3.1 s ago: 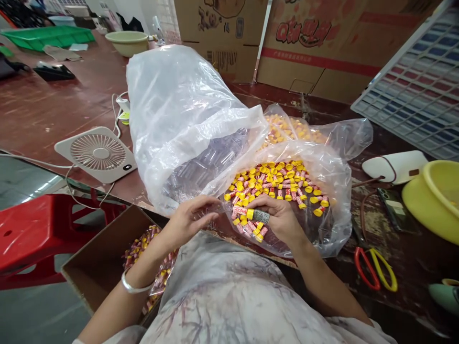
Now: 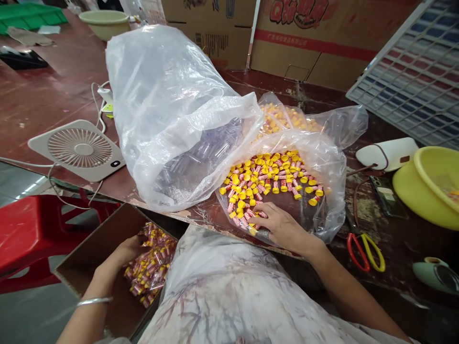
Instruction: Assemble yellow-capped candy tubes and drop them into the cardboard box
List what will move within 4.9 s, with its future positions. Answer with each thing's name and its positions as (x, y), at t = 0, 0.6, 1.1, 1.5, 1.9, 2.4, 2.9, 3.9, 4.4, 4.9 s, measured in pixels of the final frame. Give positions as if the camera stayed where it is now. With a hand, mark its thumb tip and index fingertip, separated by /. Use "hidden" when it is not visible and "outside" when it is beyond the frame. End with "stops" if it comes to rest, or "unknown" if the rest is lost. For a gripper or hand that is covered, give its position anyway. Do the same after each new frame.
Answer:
yellow-capped pink candy: hidden hidden (250, 208) (242, 224) (238, 217) (188, 168) (194, 194) (146, 230) hidden hidden
yellow-capped pink candy: hidden hidden hidden hidden hidden hidden (243, 215) (169, 240) hidden hidden
clear plastic tube: hidden hidden (223, 208) (235, 225) (233, 218) hidden hidden hidden hidden hidden
clear plastic tube: hidden hidden hidden hidden hidden hidden (212, 191) (165, 243) hidden hidden
left hand: (154, 245)/(150, 246) (187, 164)/(185, 164) (222, 213)/(225, 203) (237, 227)/(238, 225) (237, 223)/(239, 220) (190, 169)/(187, 169) (215, 195)/(215, 178) (170, 236)/(171, 231) (173, 201)/(173, 205) (217, 173)/(215, 169)
right hand: (273, 227)/(247, 222) (272, 215)/(252, 205) (254, 211)/(253, 204) (242, 224)/(255, 222) (239, 218)/(250, 219) (273, 204)/(257, 199) (246, 217)/(247, 210) (285, 199)/(277, 194) (282, 208)/(274, 203) (270, 194)/(272, 184)

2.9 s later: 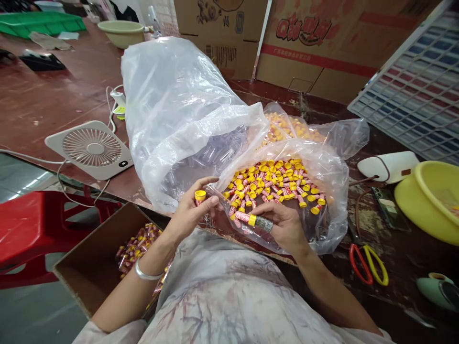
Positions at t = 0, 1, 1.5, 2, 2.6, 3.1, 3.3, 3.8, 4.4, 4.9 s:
yellow-capped pink candy: (200, 197) (149, 231) hidden hidden hidden hidden hidden hidden hidden hidden
yellow-capped pink candy: (247, 219) (171, 242) hidden hidden hidden hidden hidden hidden hidden hidden
yellow-capped pink candy: hidden hidden hidden (273, 193) (243, 208) (229, 197) (207, 168) (211, 196) (230, 205) (224, 149)
yellow-capped pink candy: hidden hidden hidden hidden hidden hidden hidden (266, 195) (240, 204) (227, 146)
clear plastic tube: (217, 194) (167, 245) hidden hidden hidden hidden hidden hidden hidden hidden
left hand: (221, 198)/(220, 182) (173, 238)/(173, 233) (178, 203)/(177, 207) (221, 177)/(220, 173) (248, 220)/(248, 221) (243, 210)/(238, 208) (204, 170)/(211, 169) (221, 202)/(223, 195) (251, 218)/(248, 217) (225, 150)/(226, 149)
right hand: (250, 221)/(251, 214) (287, 205)/(280, 200) (284, 214)/(276, 210) (273, 200)/(276, 190) (249, 207)/(243, 197) (245, 213)/(242, 186) (272, 198)/(263, 192) (269, 202)/(264, 191) (241, 218)/(234, 196) (291, 210)/(283, 201)

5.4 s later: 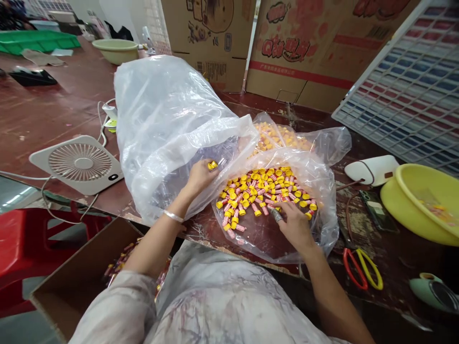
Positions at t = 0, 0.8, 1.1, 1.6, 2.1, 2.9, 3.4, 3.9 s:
yellow-capped pink candy: (211, 166) (219, 219) (215, 229) hidden hidden hidden hidden hidden
yellow-capped pink candy: (215, 163) (230, 214) (225, 224) hidden hidden hidden hidden hidden
yellow-capped pink candy: hidden (242, 217) (235, 226) hidden hidden hidden hidden hidden
yellow-capped pink candy: hidden hidden hidden hidden (259, 206) (243, 207) (230, 206) (194, 178)
left hand: (220, 170)/(219, 168) (240, 218)/(244, 212) (238, 229)/(243, 227) (140, 276)/(133, 279) (187, 181)/(184, 179) (239, 222)/(233, 212) (240, 215)/(237, 210) (194, 178)/(199, 174)
right hand: (280, 214)/(273, 204) (246, 218)/(239, 200) (231, 229)/(222, 207) (264, 215)/(258, 207) (261, 210)/(255, 204) (250, 210)/(251, 200) (235, 220)/(231, 195) (259, 211)/(244, 201)

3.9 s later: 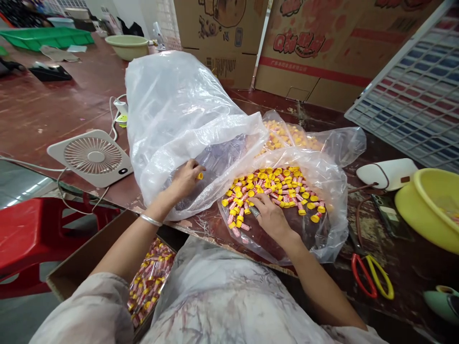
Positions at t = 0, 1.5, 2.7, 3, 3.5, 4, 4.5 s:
yellow-capped pink candy: hidden hidden (220, 214) (195, 195) (183, 201) (195, 222) (217, 258)
yellow-capped pink candy: hidden hidden hidden hidden (255, 219) (248, 204) (235, 220)
left hand: (201, 176)/(205, 172) (185, 174)/(188, 178) (242, 224)/(241, 221) (192, 195)/(197, 195) (184, 192)/(190, 193) (235, 255)/(245, 253) (228, 241)/(240, 238)
right hand: (264, 212)/(249, 201) (265, 228)/(249, 221) (231, 231)/(229, 207) (264, 222)/(255, 209) (258, 224)/(252, 217) (246, 202)/(245, 192) (225, 258)/(229, 209)

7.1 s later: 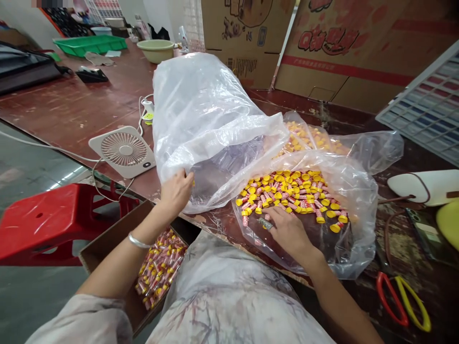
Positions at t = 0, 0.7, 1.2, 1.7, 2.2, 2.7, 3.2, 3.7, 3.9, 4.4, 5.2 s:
large white plastic bag of clear tubes: (211, 133) (211, 133) (211, 133) (211, 133) (211, 133) (211, 133) (211, 133) (207, 137) (199, 131) (206, 115) (207, 114)
yellow-capped pink candy: (218, 201) (207, 200) (233, 222) (242, 224) (246, 220) (224, 221) (194, 231) hidden hidden hidden hidden
yellow-capped pink candy: hidden hidden hidden (263, 222) (260, 215) (236, 215) (205, 226) hidden hidden hidden hidden
clear plastic tube: hidden hidden (251, 224) (254, 230) (259, 220) (236, 221) hidden hidden hidden hidden hidden
left hand: (188, 181)/(193, 180) (227, 207)/(224, 202) (251, 233)/(250, 226) (263, 234)/(264, 231) (266, 230)/(265, 228) (242, 226)/(240, 229) (210, 232)/(211, 235) (151, 236)/(150, 237) (192, 174)/(184, 157) (177, 129)/(181, 135) (190, 117)/(184, 116)
right hand: (276, 223)/(261, 211) (282, 230)/(262, 219) (261, 219)/(259, 210) (265, 215)/(262, 212) (266, 226)/(255, 203) (251, 228)/(232, 205) (224, 236)/(203, 212) (237, 136)/(224, 134) (223, 112)/(225, 118) (204, 52)/(217, 67) (191, 62)/(203, 82)

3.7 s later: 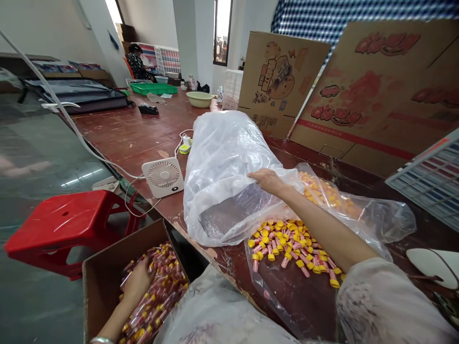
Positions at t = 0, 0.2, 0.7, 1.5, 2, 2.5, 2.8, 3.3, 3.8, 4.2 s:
large white plastic bag of clear tubes: (233, 177) (231, 174) (237, 161) (237, 160) (242, 152) (235, 158) (235, 165) (234, 163) (237, 159) (238, 162)
left hand: (162, 260)/(160, 260) (217, 207)/(214, 191) (212, 167)/(213, 171) (223, 159)/(218, 157) unknown
right hand: (258, 180)/(247, 176) (251, 160)/(251, 165) (245, 121)/(251, 129) (235, 125)/(239, 136) (234, 208)/(226, 198) (205, 219)/(193, 204) (266, 180)/(268, 168) (282, 150)/(281, 159) (283, 145)/(280, 153) (290, 172)/(288, 169)

